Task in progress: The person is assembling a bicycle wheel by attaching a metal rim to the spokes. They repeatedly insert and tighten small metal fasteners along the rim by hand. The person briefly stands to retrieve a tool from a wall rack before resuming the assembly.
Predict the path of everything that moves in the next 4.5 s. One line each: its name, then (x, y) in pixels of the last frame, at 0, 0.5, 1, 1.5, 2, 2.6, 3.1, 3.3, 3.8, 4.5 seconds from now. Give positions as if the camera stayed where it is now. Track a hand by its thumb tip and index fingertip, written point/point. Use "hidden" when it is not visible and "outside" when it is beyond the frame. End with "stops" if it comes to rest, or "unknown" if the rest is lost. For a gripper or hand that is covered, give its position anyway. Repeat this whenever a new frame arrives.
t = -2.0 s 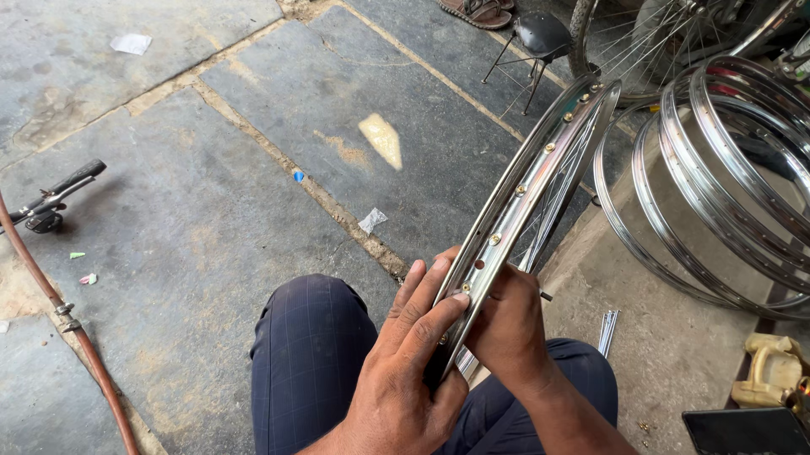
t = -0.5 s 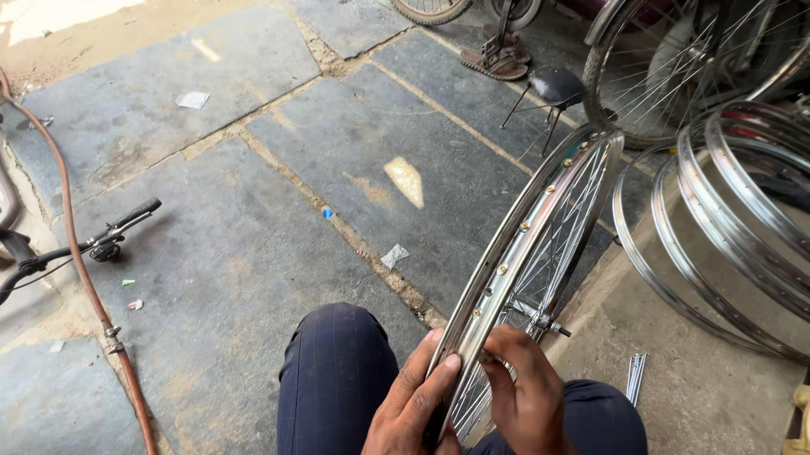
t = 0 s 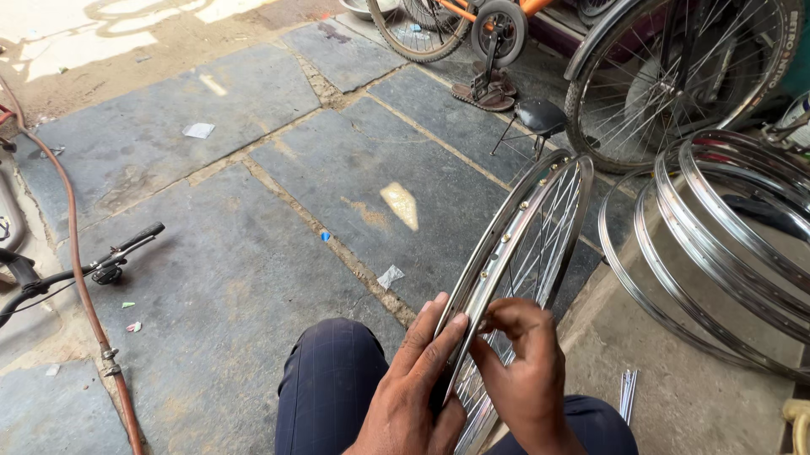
chrome spoked bicycle wheel: (514, 303) (514, 295) (507, 276) (509, 273) (512, 275) (508, 281) (507, 279) (505, 274) (509, 278) (514, 288)
left hand: (449, 396)/(464, 322) (449, 401)/(461, 330) (450, 399)/(459, 327) (462, 396)/(441, 308) (458, 401)/(444, 313) (451, 400)/(436, 317) (450, 406)/(441, 319) (456, 398)/(443, 320) (450, 392)/(461, 346) (432, 391)/(456, 309)
right hand: (473, 337)/(498, 317) (471, 345)/(483, 329) (476, 343)/(482, 324) (485, 347)/(498, 308) (494, 312)/(500, 307) (488, 332)/(522, 315) (491, 352)/(482, 320) (483, 358)/(478, 321) (478, 335)/(469, 302) (498, 277)/(506, 263)

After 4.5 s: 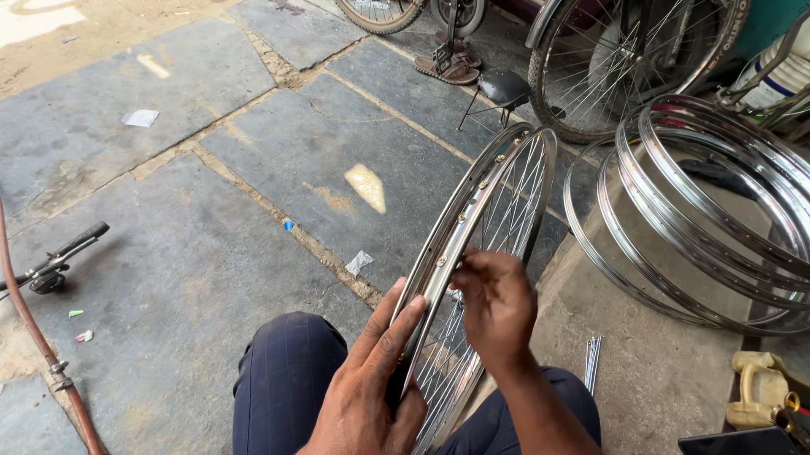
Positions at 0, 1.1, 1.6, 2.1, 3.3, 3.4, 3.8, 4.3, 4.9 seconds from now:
chrome spoked bicycle wheel: (477, 281) (476, 279) (479, 282) (477, 284) (469, 251) (472, 257) (470, 250) (471, 261) (472, 265)
left hand: (399, 391)/(419, 306) (404, 388)/(413, 298) (409, 390)/(422, 308) stops
right hand: (461, 270)/(469, 256) (437, 320)/(436, 302) (430, 330)/(435, 296) (421, 333)/(432, 296) (428, 318)/(453, 290) (426, 301)/(449, 279) (436, 327)/(437, 305) (433, 334)/(445, 289) (417, 322)/(417, 299)

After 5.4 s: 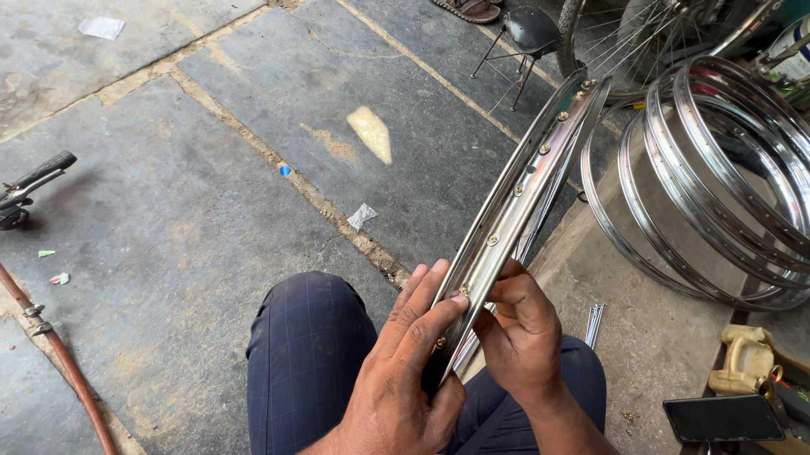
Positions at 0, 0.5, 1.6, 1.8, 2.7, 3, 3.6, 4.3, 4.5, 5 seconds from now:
chrome spoked bicycle wheel: (519, 230) (517, 235) (514, 252) (514, 243) (516, 233) (518, 225) (519, 225) (517, 233) (514, 231) (512, 242)
left hand: (442, 377)/(460, 303) (444, 380)/(442, 305) (438, 371)/(458, 278) (434, 377)/(454, 280) (451, 372)/(463, 300) (451, 370)/(461, 298) (449, 377)/(462, 301) (443, 378)/(458, 307) (443, 380)/(454, 310) (424, 383)/(446, 317)
right hand: (466, 308)/(479, 296) (473, 294)/(486, 280) (468, 300)/(494, 272) (447, 285)/(455, 269) (444, 283)/(457, 255) (470, 308)/(499, 280) (468, 322)/(474, 277) (477, 311)/(466, 288) (476, 298)/(477, 273) (451, 309)/(445, 291)

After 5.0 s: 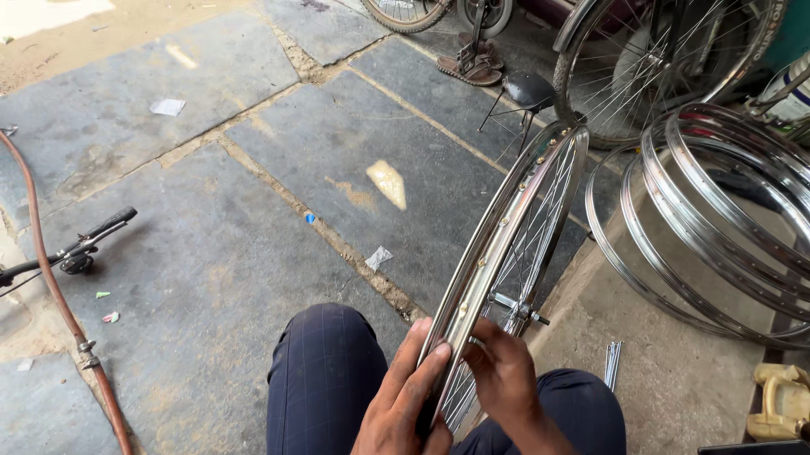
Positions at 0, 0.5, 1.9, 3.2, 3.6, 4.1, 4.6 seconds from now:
left hand: (431, 409)/(448, 345) (441, 391)/(457, 319) (441, 392)/(454, 324) (434, 389)/(447, 327) (428, 385)/(442, 321) (432, 397)/(431, 339) (423, 390)/(434, 319)
right hand: (454, 340)/(448, 323) (458, 328)/(470, 297) (456, 316)/(459, 300) (452, 337)/(446, 304) (446, 328)/(441, 302) (454, 314)/(457, 295) (457, 304)/(445, 298)

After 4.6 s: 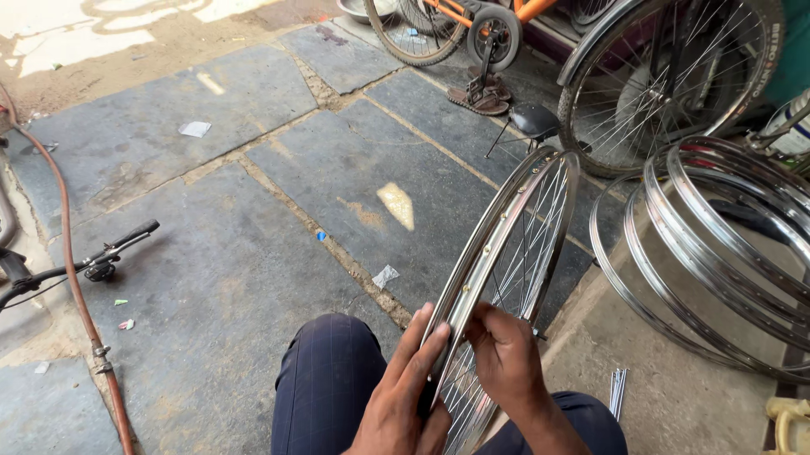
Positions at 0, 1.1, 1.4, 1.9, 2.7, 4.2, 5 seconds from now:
chrome spoked bicycle wheel: (501, 298) (496, 287) (500, 283) (501, 284) (506, 283) (506, 292) (517, 297)
left hand: (430, 403)/(442, 332) (437, 394)/(447, 327) (442, 399)/(454, 332) (451, 399)/(457, 332) (452, 404)/(465, 338) (464, 419)/(455, 350) (452, 398)/(473, 314)
right hand: (465, 321)/(453, 314) (460, 348)/(473, 315) (452, 316)/(461, 303) (452, 322)/(457, 303) (473, 348)/(490, 331) (534, 317)/(544, 305) (467, 318)/(479, 300)

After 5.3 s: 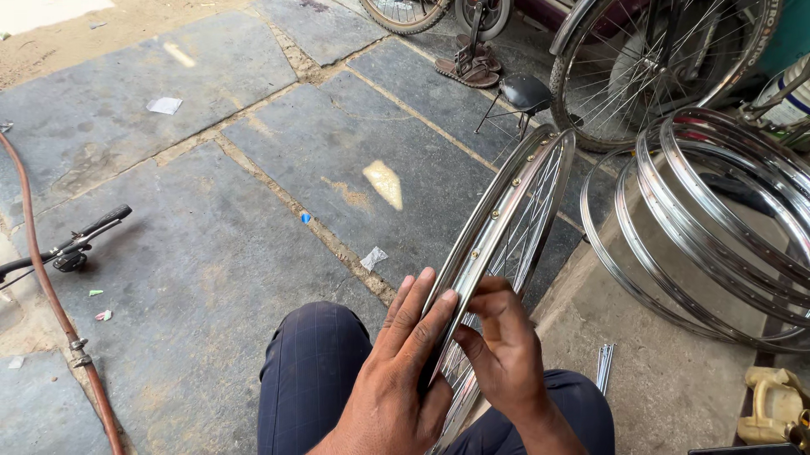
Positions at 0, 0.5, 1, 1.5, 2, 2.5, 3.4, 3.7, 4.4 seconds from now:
chrome spoked bicycle wheel: (499, 278) (505, 278) (531, 289) (542, 301) (520, 281) (490, 280) (489, 259) stops
left hand: (428, 380)/(450, 294) (433, 380)/(451, 300) (452, 368)/(476, 293) (456, 364)/(484, 293) (448, 381)/(473, 316) (435, 367)/(449, 299) (427, 370)/(408, 272) (436, 370)/(412, 276) (434, 374)/(413, 282)
right hand: (452, 325)/(460, 302) (454, 321)/(461, 298) (483, 312)/(486, 276) (504, 315)/(494, 283) (451, 299)/(460, 272) (468, 304)/(466, 285) (431, 317)/(440, 280) (461, 319)/(465, 300) (446, 309)/(450, 280)

